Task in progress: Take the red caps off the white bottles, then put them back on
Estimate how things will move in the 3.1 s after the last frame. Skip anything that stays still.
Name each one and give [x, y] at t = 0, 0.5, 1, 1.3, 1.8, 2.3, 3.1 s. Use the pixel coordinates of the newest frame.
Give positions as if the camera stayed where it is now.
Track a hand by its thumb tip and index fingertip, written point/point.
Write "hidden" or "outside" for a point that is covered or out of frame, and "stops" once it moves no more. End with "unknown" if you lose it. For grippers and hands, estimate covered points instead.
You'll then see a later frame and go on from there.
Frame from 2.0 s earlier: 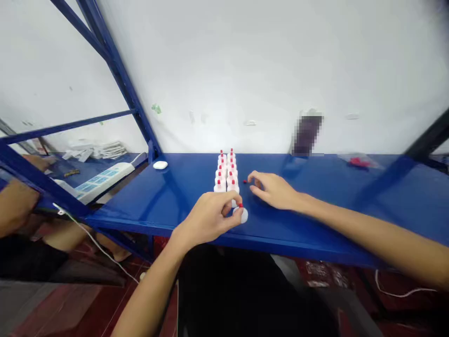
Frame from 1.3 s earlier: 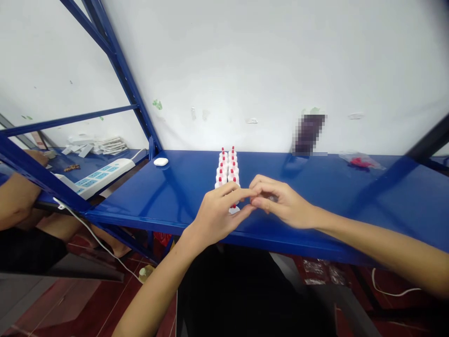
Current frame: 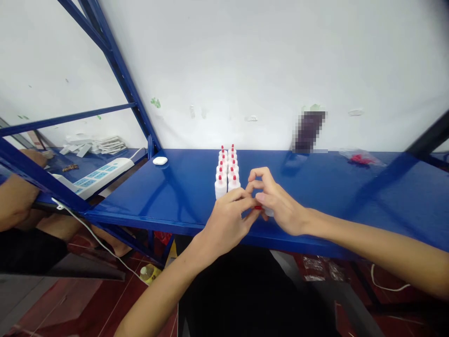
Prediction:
white nozzle bottle top: [267, 210] [263, 205] [259, 200] [262, 202] [235, 209] [235, 208] [230, 192]
white nozzle bottle top: hidden hidden hidden hidden [235, 214] [235, 214] [230, 198]
left hand: [261, 208]/[263, 211] [265, 211]/[261, 215] [252, 203]/[256, 206] [258, 207]/[261, 208] [236, 205]/[232, 203] [222, 197]/[209, 201] [223, 192]/[215, 196]
right hand: [253, 195]/[248, 186] [260, 212]/[249, 197] [246, 209]/[249, 202] [248, 211]/[256, 212] [251, 180]/[257, 188] [246, 205]/[247, 202] [234, 201]/[228, 194]

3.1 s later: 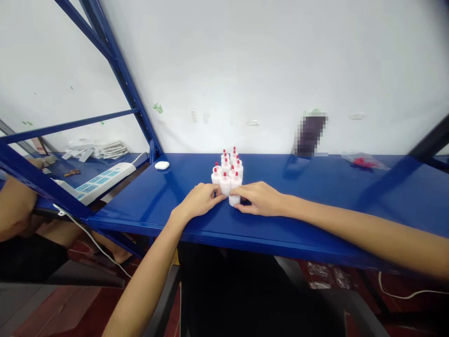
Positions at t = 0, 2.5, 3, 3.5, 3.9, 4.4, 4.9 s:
bunch of white bottles with red caps: [227, 174] [232, 165] stops
white nozzle bottle top: [234, 197] [251, 186] [252, 185] [253, 182] [266, 178] [259, 193] [254, 200]
white nozzle bottle top: [234, 202] [251, 191] [251, 191] [251, 191] [251, 191] hidden hidden
right hand: [238, 205]/[232, 199] [251, 193]/[243, 181] [250, 193]/[244, 179] [252, 189]/[248, 173] [259, 181]/[256, 181] [248, 201]/[252, 198] [251, 216]/[248, 204]

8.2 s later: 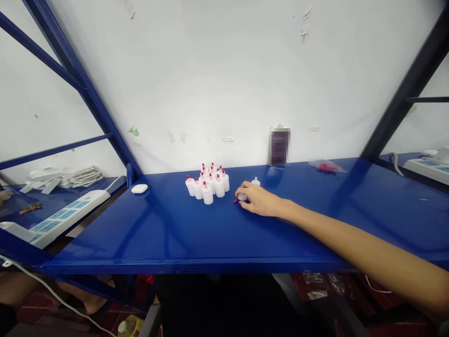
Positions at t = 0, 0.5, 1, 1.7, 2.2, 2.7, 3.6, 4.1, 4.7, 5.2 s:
white nozzle bottle top: [242, 197] [235, 199] [231, 207] [257, 170] [256, 180] stops
white nozzle bottle top: hidden hidden hidden hidden hidden hidden [237, 194] [237, 198] [241, 200] [258, 172]
right hand: [242, 202]/[237, 200] [239, 197]/[227, 202] [226, 213]/[226, 213] [259, 169]/[253, 170] [259, 181]/[254, 180] [255, 175]/[252, 177] [231, 201]/[228, 191] [230, 208]/[231, 190] [230, 217]/[238, 203] [261, 173]/[254, 171]

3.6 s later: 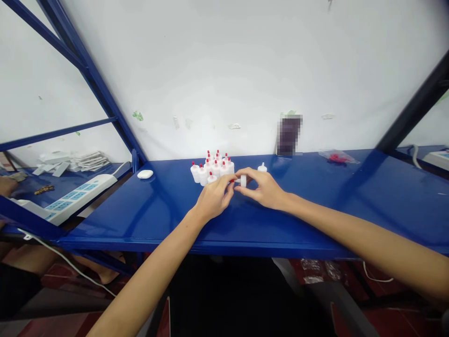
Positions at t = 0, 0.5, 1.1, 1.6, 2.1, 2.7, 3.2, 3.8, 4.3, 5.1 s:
white nozzle bottle top: [243, 181] [242, 185] [247, 187] [264, 160] [264, 167] stops
white nozzle bottle top: hidden hidden hidden hidden hidden hidden hidden [239, 182] [244, 187] [264, 161]
small red cap: [233, 181] hidden hidden [230, 188] [231, 190] stops
small red cap: hidden hidden hidden hidden hidden hidden hidden [229, 179] [234, 187] [242, 201]
left hand: [231, 186]/[235, 179] [235, 192]/[232, 185] [241, 192]/[246, 200] [230, 188]/[230, 186] [232, 189]/[227, 192] [216, 176]/[215, 166] [210, 174]/[214, 171] [232, 187]/[234, 180] [238, 191]/[241, 197] [238, 194]/[237, 187]
right hand: [236, 188]/[233, 179] [235, 195]/[236, 177] [234, 203]/[243, 190] [266, 161]/[260, 160] [265, 168]/[263, 166] [241, 191]/[234, 188] [241, 192]/[232, 192] [236, 190]/[234, 179] [235, 199]/[242, 188] [267, 161]/[260, 161]

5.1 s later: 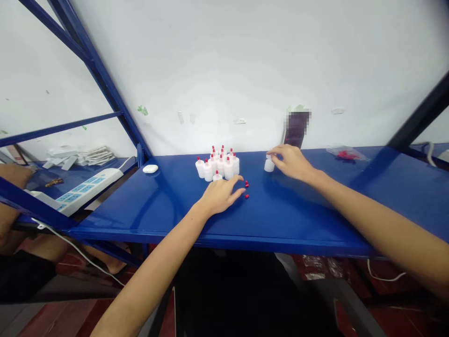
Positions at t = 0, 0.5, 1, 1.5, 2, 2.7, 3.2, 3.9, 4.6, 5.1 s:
white nozzle bottle top: [269, 167] [269, 167] [269, 167] [269, 167] [269, 167] [277, 165] stops
white nozzle bottle top: hidden hidden [245, 177] [254, 181] [272, 153] [280, 155] stops
white nozzle bottle top: hidden [221, 183] hidden hidden hidden hidden [242, 185] [259, 165] [267, 167] [267, 167]
small red cap: hidden hidden [235, 174] hidden hidden [228, 184] [228, 184] [228, 184] [232, 186] [234, 201]
small red cap: hidden hidden hidden hidden hidden [218, 173] [233, 183] hidden hidden hidden
left hand: [243, 189]/[242, 182] [217, 169]/[216, 171] [235, 178]/[238, 175] [234, 172]/[231, 186] [241, 186]/[240, 183] [222, 176]/[220, 179] [238, 182]/[238, 188] [222, 170]/[217, 182] [230, 184]/[229, 185] [236, 184]/[236, 185]
right hand: [273, 156]/[266, 157] [270, 154]/[268, 157] [239, 186]/[239, 174] [233, 185]/[251, 183] [271, 156]/[268, 154] [276, 149]/[277, 153] [239, 191]/[236, 181] [259, 168]/[254, 168] [277, 152]/[269, 153] [241, 165]/[232, 157]

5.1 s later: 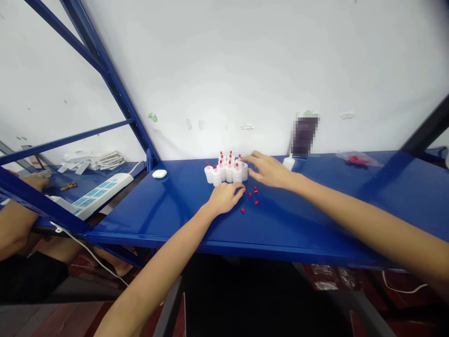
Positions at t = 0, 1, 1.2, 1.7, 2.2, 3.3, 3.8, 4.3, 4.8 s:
white nozzle bottle top: [243, 165] [269, 168] [273, 171] [264, 185] [261, 182] [281, 160] [276, 167] stops
small red cap: [240, 156] [269, 160] [267, 164] [260, 172] [252, 179] [246, 191] [245, 189] [245, 189] hidden
left hand: [245, 189]/[246, 190] [254, 175]/[253, 186] [244, 170]/[249, 179] [255, 186]/[255, 188] [255, 183]/[253, 190] [252, 195]/[240, 194] [238, 169]/[241, 159] [247, 172]/[248, 164] [251, 176]/[250, 171]
right hand: [251, 171]/[241, 162] [271, 172]/[267, 170] [269, 175]/[267, 175] [264, 180]/[264, 187] [261, 175]/[257, 185] [286, 165]/[276, 159] [277, 169]/[273, 165] [277, 169]/[274, 166] [282, 161]/[279, 158]

